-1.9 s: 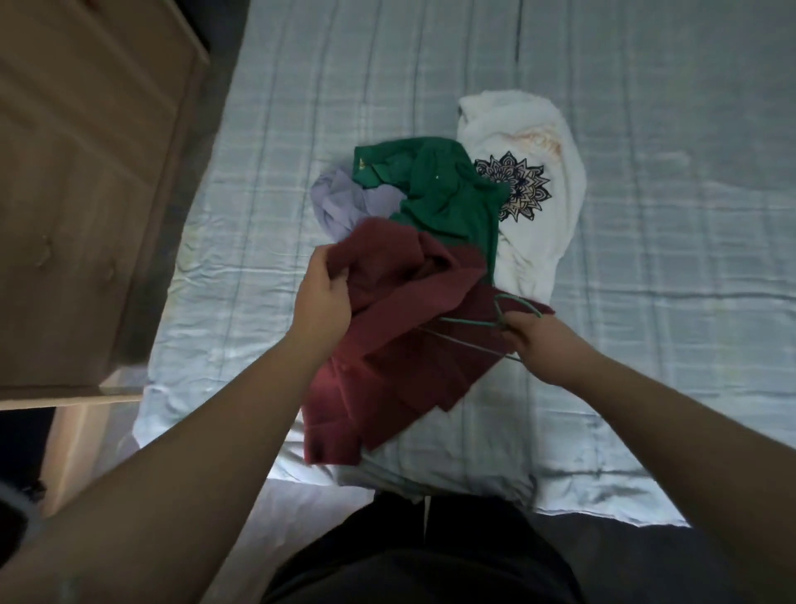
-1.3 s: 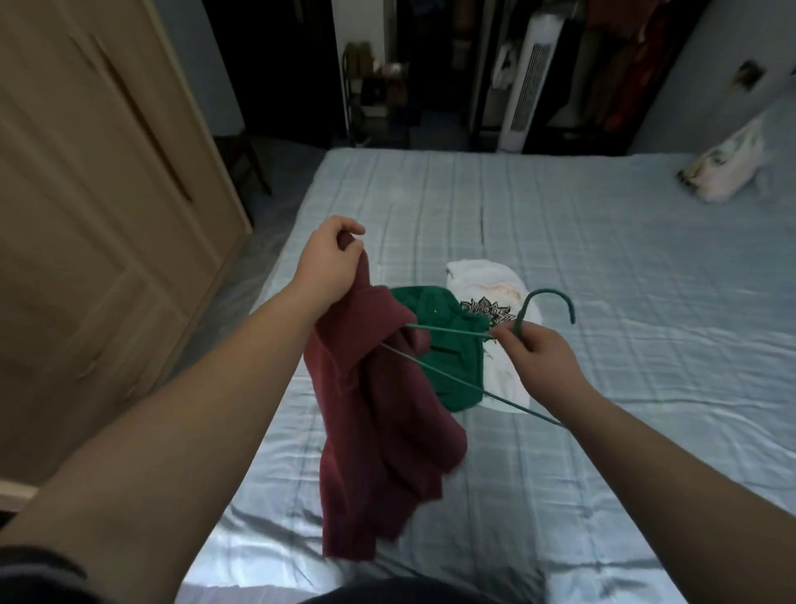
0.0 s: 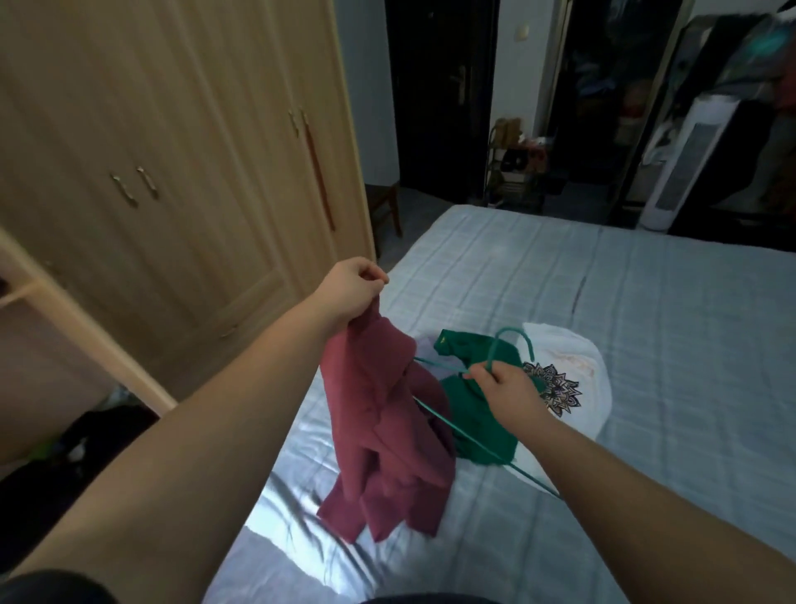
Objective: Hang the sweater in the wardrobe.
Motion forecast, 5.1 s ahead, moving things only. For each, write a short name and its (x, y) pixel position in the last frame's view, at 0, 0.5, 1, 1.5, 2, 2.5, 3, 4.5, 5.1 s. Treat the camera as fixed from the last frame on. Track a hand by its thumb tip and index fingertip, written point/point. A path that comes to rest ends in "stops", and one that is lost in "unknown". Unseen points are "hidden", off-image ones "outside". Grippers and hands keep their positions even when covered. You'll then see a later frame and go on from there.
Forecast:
maroon collared sweater: (388, 430) (359, 422) (330, 441) (315, 428) (310, 374) (370, 333) (429, 306) (468, 311) (479, 336)
teal clothes hanger: (466, 399) (410, 361) (366, 376) (316, 353) (350, 253) (444, 195) (478, 140) (514, 155) (568, 154)
left hand: (377, 282)/(386, 282) (317, 328)/(304, 279) (278, 357)/(283, 343) (277, 360)/(289, 333) (301, 255)/(319, 234) (392, 189)/(416, 164) (425, 149)/(454, 107) (459, 162)/(474, 147) (470, 166)/(496, 132)
right hand: (472, 367)/(468, 382) (426, 337)/(415, 352) (380, 351)/(371, 364) (318, 336)/(325, 342) (387, 369)/(382, 362) (425, 341)/(436, 328) (576, 284)/(575, 280) (582, 320)/(568, 340) (606, 200)/(621, 195)

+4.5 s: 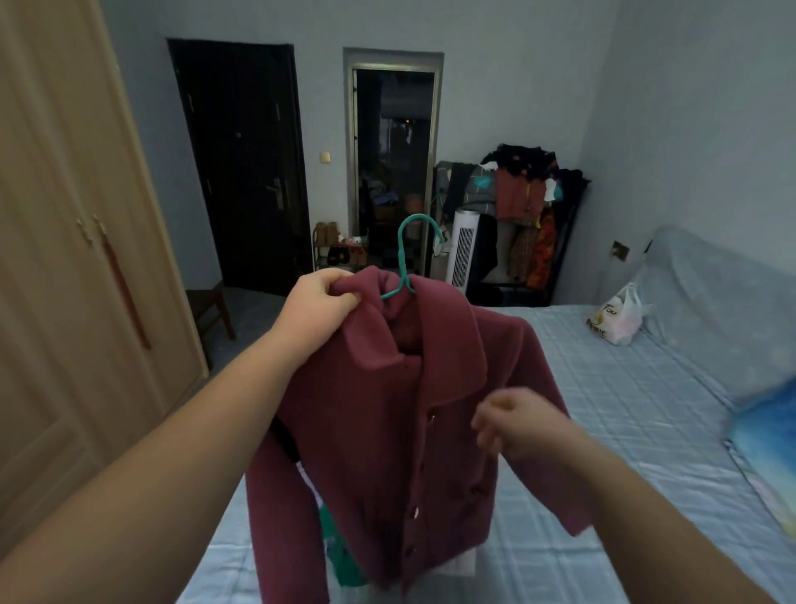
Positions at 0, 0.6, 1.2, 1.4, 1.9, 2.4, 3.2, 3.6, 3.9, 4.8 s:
maroon collared sweater: (398, 430) (418, 452) (460, 427) (480, 425) (465, 426) (406, 428) hidden hidden hidden hidden
teal clothes hanger: (405, 289) (446, 287) (458, 273) (455, 292) (463, 279) (314, 295) hidden hidden hidden hidden
left hand: (358, 296)/(372, 284) (373, 301)/(391, 274) (423, 305)/(417, 246) (426, 305)/(434, 281) (453, 296)/(447, 287) (293, 317)/(288, 306) unknown
right hand: (482, 409)/(479, 429) (479, 317)/(486, 313) (499, 298)/(499, 289) (509, 310)/(493, 291) (504, 312)/(496, 286) (397, 319)/(375, 280) unknown

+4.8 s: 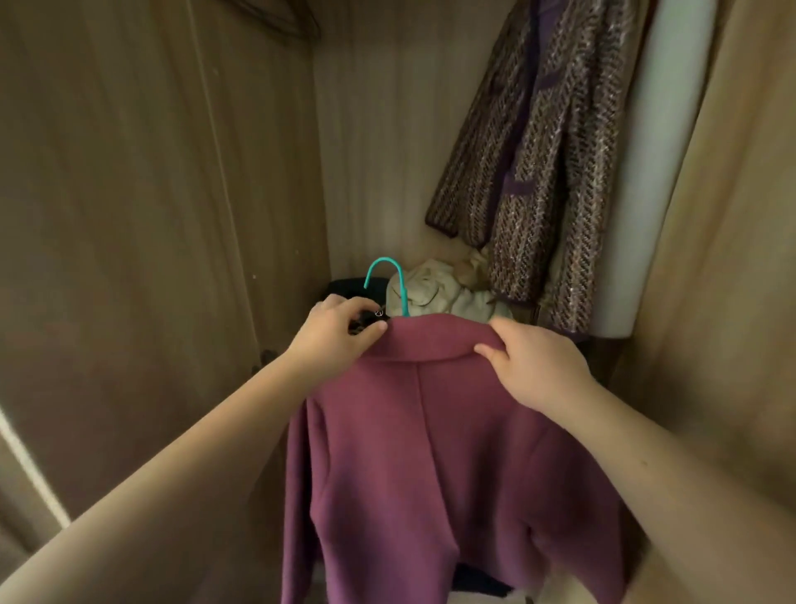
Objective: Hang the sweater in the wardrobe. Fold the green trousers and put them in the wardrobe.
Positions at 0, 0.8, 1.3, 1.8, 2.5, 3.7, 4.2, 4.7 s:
maroon collared sweater: (435, 461) (410, 239) (465, 138) (545, 71) (540, 76) (490, 144) (490, 144) hidden
teal clothes hanger: (404, 303) (436, 131) outside outside outside hidden hidden hidden
left hand: (382, 324)/(381, 311) (386, 177)/(381, 162) (444, 71)/(440, 21) outside (526, 5)/outside (523, 308)/(538, 264) outside unknown
right hand: (474, 344)/(498, 347) (467, 167)/(491, 159) (528, 19)/(553, 8) outside outside (583, 356)/(614, 313) unknown

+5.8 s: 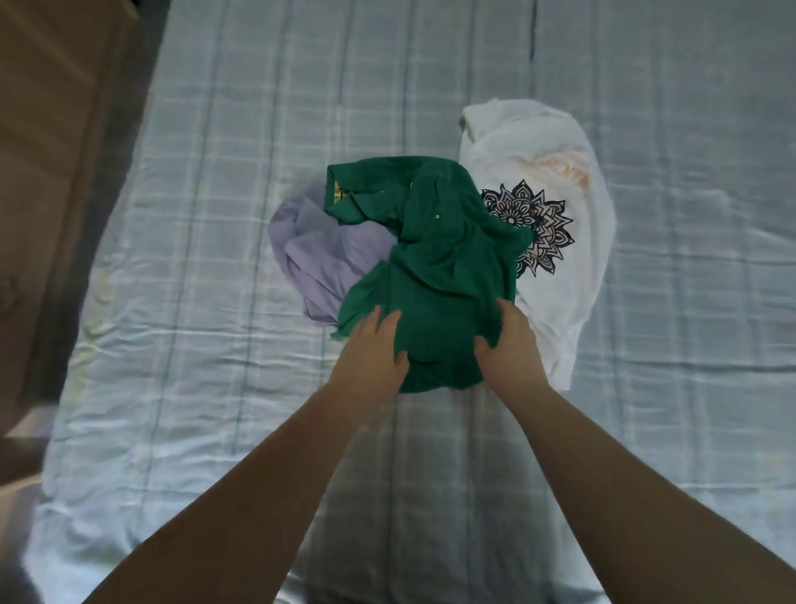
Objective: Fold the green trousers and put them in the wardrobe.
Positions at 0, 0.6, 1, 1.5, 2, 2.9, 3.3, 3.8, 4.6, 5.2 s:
green trousers: (438, 274) (433, 274) (434, 355) (430, 373) (436, 384) (613, 579) (740, 590) outside hidden hidden
left hand: (401, 355)/(392, 312) (414, 321)/(411, 314) (388, 448)/(384, 433) (402, 413)/(393, 393) (401, 413)/(413, 408) (616, 542)/(648, 537) (640, 517)/(659, 498) unknown
right hand: (480, 342)/(500, 304) (478, 328)/(470, 305) (480, 463)/(481, 437) (465, 398)/(470, 343) (472, 393)/(477, 364) outside outside unknown

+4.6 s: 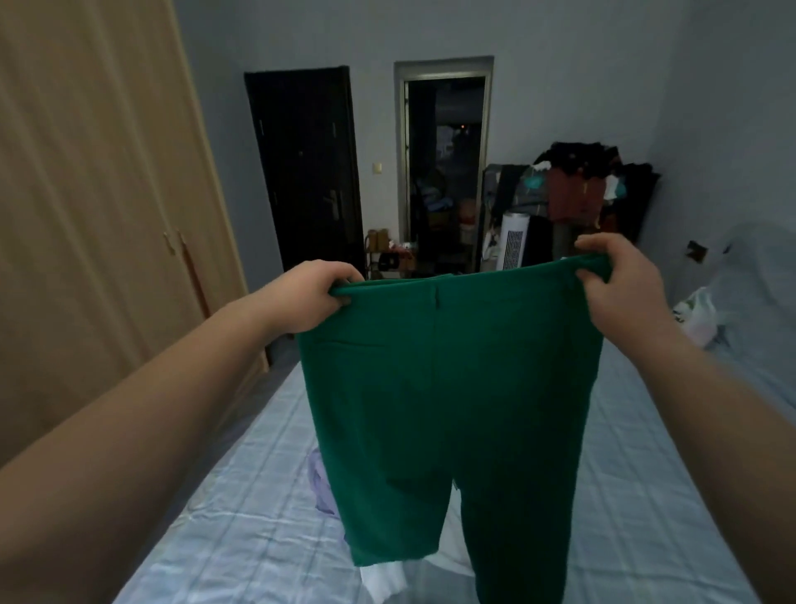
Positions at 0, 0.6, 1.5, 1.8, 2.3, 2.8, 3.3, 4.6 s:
green trousers: (450, 417) (442, 422) (472, 458) (452, 442) (447, 488) (425, 497) (363, 509) (570, 485)
left hand: (352, 298)/(368, 292) (349, 312)/(357, 299) (397, 334)/(409, 346) (442, 368)/(456, 371) (470, 423)/(468, 381) (408, 393)/(421, 381) (360, 400)/(373, 389) (521, 361)/(541, 356)
right hand: (584, 268)/(576, 246) (597, 317)/(576, 293) (574, 349)/(560, 353) (499, 378)/(481, 371) (480, 406)/(456, 396) (479, 413)/(455, 388) (448, 457)/(418, 444) (642, 387)/(645, 380)

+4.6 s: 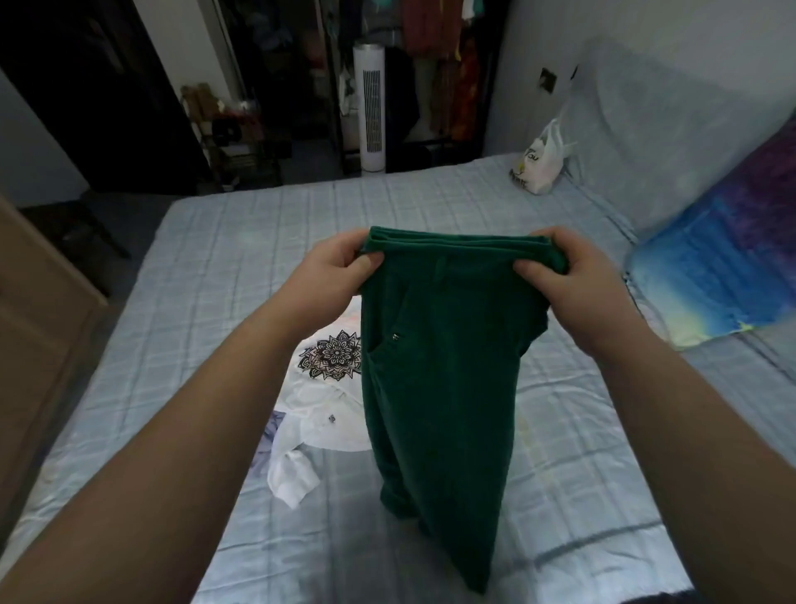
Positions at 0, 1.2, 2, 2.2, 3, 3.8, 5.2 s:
green trousers: (448, 392) (584, 448) (472, 407) (473, 409) (485, 437) (488, 447) (488, 452)
left hand: (376, 254)/(400, 243) (483, 285)/(500, 279) (430, 329)/(427, 338) (432, 331)/(421, 336) (465, 486)/(457, 481) (476, 583)/(471, 592) outside/(471, 597)
right hand: (517, 259)/(520, 251) (637, 269)/(626, 259) (478, 327)/(481, 333) (478, 328)/(484, 327) (521, 486)/(527, 456) (549, 571)/(551, 568) (561, 603)/(565, 587)

